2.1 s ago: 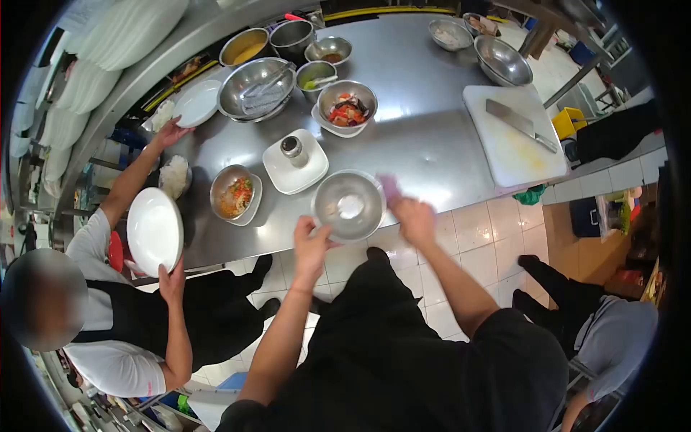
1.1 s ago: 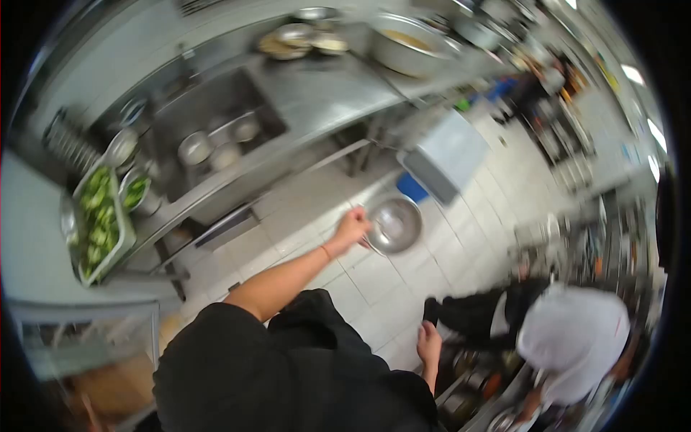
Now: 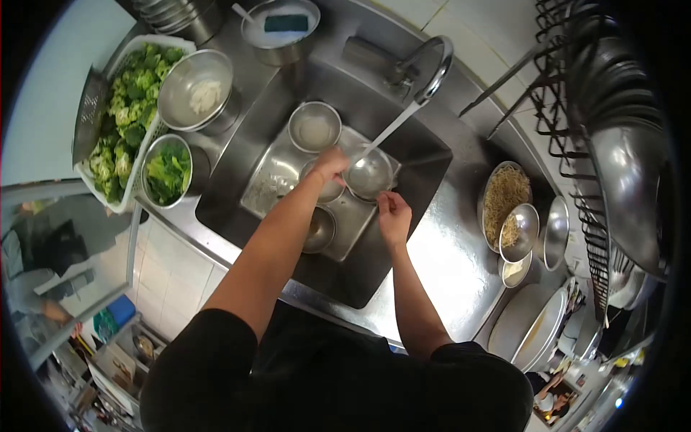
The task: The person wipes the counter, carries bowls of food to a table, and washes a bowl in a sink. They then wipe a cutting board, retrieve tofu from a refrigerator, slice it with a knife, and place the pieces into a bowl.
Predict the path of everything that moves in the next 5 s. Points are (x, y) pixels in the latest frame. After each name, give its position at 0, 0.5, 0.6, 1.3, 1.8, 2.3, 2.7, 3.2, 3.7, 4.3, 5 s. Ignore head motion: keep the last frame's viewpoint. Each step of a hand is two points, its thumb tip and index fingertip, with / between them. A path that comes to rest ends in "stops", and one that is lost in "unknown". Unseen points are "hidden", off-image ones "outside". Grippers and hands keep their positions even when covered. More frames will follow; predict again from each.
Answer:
purple cloth: hidden hidden hidden (154, 425) (154, 425) (157, 428) (114, 398) (118, 403) (103, 400) (84, 394) outside
steel cleaver: (108, 392) (108, 392) (108, 392) (108, 392) (108, 392) (108, 392) (108, 392) (110, 389) (106, 417) (110, 398) (116, 408)
left hand: (349, 162)/(348, 156) (356, 153)/(355, 155) (360, 144)/(364, 147) (222, 318)/(223, 299) (213, 407)/(216, 405) (196, 418)/(199, 414) (206, 415)/(207, 413) (100, 383)/(95, 378) (98, 413)/(92, 409) (103, 387)/(100, 387) outside
right hand: (381, 192)/(379, 193) (367, 132)/(360, 131) (379, 124)/(370, 124) (182, 324)/(171, 306) (160, 398)/(157, 397) (156, 426)/(153, 427) (116, 401)/(115, 400) (125, 405)/(124, 405) (107, 392)/(107, 392) (82, 392)/(82, 389) (148, 426)/(149, 424)

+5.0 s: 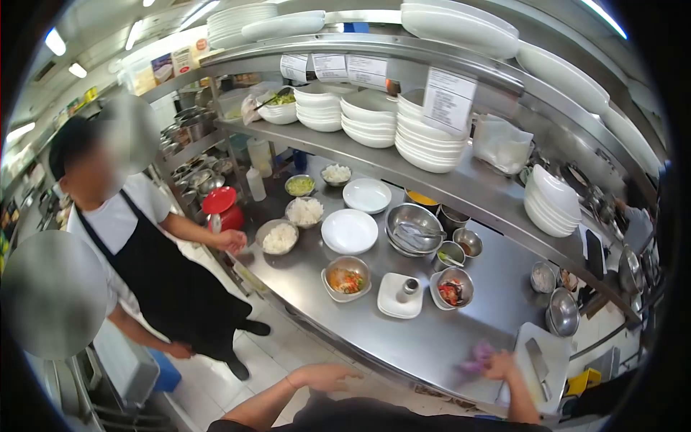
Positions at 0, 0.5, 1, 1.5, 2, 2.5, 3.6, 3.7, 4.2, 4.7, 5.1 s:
purple cloth: (475, 364) (488, 367) (502, 371) (514, 373) stops
small paper order ticket: (294, 67) (294, 67) (294, 67) (303, 65) (325, 66) hidden hidden hidden hidden hidden hidden
left hand: (352, 386)/(362, 372) (324, 97)/(323, 78) (354, 98)/(358, 66) (308, 76)/(302, 59) (318, 82)/(312, 57) (328, 327)/(330, 322) outside unknown
right hand: (478, 368)/(478, 363) (375, 92)/(363, 71) (409, 128)/(398, 102) (373, 345)/(372, 342) (373, 348)/(373, 344) (429, 351)/(427, 351) (264, 407)/(265, 404) (248, 421)/(249, 417) outside outside outside

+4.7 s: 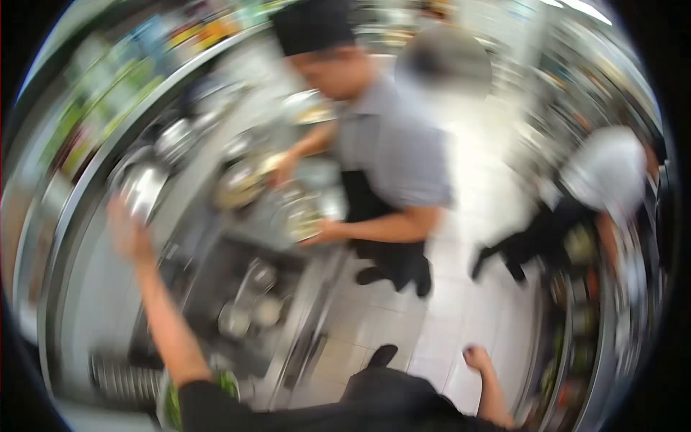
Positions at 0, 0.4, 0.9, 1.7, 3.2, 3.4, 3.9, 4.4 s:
steel mixing bowl: (140, 189) (488, 420) hidden hidden (589, 417) (589, 417) (589, 417) hidden
left hand: (139, 206)/(130, 196) (467, 392)/(475, 387) outside/(576, 431) unknown
right hand: (462, 351)/(463, 352) outside outside unknown

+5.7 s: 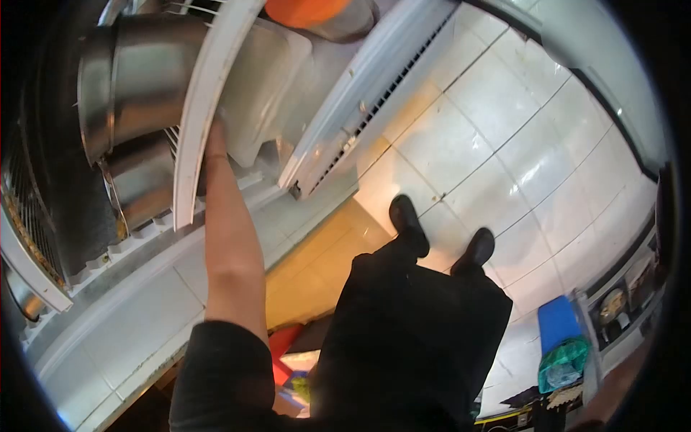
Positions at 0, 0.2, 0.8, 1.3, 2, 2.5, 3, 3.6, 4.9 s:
tofu block: hidden hidden (260, 93) (271, 62) (269, 75) (284, 97) (613, 288) hidden hidden
left hand: (204, 99)/(198, 101) (193, 113)/(188, 114) (139, 142)/(135, 143) (137, 148)/(132, 150) (138, 147)/(133, 149) (163, 128)/(158, 129) (467, 159)/(460, 142) unknown

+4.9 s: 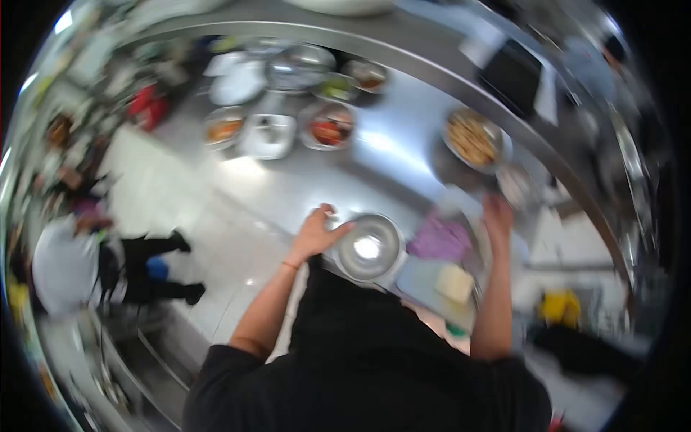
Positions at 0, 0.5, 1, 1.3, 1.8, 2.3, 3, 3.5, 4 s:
steel mixing bowl: (367, 246) (362, 186) (423, 162) (410, 169) (410, 173) (408, 172) (406, 173) stops
perforated steel colander: (475, 138) (477, 147) (456, 145) (433, 127) (426, 123) (474, 147) hidden hidden (465, 156)
fried food pieces: (471, 138) (475, 149) (460, 147) (413, 166) (413, 174) (414, 178) (408, 177) (399, 175) (403, 180)
left hand: (342, 224)/(332, 212) (344, 183)/(337, 177) (407, 156)/(402, 151) (392, 172)/(384, 155) (404, 148)/(393, 136) (420, 163)/(418, 145) (408, 163)/(412, 151) (417, 150)/(419, 143) (460, 142)/(457, 136)
right hand: (483, 199)/(484, 210) (503, 164)/(505, 173) (493, 160)/(497, 150) (461, 159)/(465, 151) (464, 152)/(468, 146) (489, 157)/(490, 155) (481, 177)/(484, 174) (426, 176)/(427, 173) (524, 200)/(522, 201)

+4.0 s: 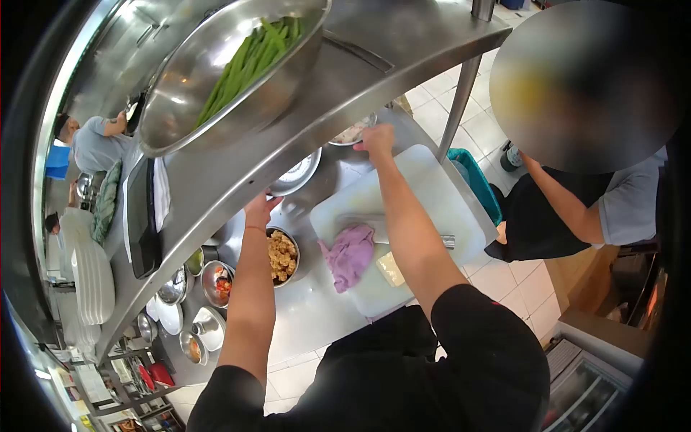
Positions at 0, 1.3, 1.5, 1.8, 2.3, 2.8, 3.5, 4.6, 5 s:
steel mixing bowl: (278, 257) (274, 254) (277, 256) (299, 252) (308, 249) (326, 257) (283, 230) hidden hidden
fried food pieces: (281, 257) (274, 253) (278, 256) (300, 251) (309, 248) (326, 255) (283, 230) hidden hidden
steel bowl of red vegetables on white dish: (219, 284) (227, 278) (245, 269) (261, 261) (283, 242) (299, 233) (252, 229) hidden hidden
left hand: (270, 183)/(266, 181) (209, 284)/(208, 285) (220, 277)/(219, 275) (235, 267)/(235, 267) (260, 254)/(261, 250) (275, 244)/(277, 240) (238, 242)/(241, 239) outside unknown
right hand: (362, 127)/(364, 128) (293, 253)/(297, 251) (296, 262)/(301, 261) (313, 264)/(317, 258) (331, 260)/(335, 266) (352, 270)/(356, 280) (294, 240)/(298, 241) (303, 411)/(305, 409) (350, 423)/(345, 421)

